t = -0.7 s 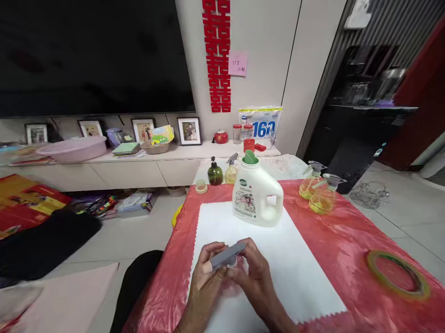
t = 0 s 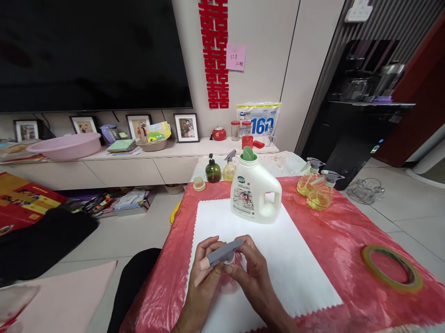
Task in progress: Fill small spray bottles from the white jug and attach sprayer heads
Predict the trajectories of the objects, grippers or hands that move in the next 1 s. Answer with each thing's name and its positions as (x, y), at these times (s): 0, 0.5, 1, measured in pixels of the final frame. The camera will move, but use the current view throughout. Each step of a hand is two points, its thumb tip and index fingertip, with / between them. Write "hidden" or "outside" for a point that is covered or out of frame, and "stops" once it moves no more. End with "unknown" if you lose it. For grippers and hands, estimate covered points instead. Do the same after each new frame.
left hand: (222, 257)/(217, 241) (225, 257)/(219, 242) (219, 259)/(227, 251)

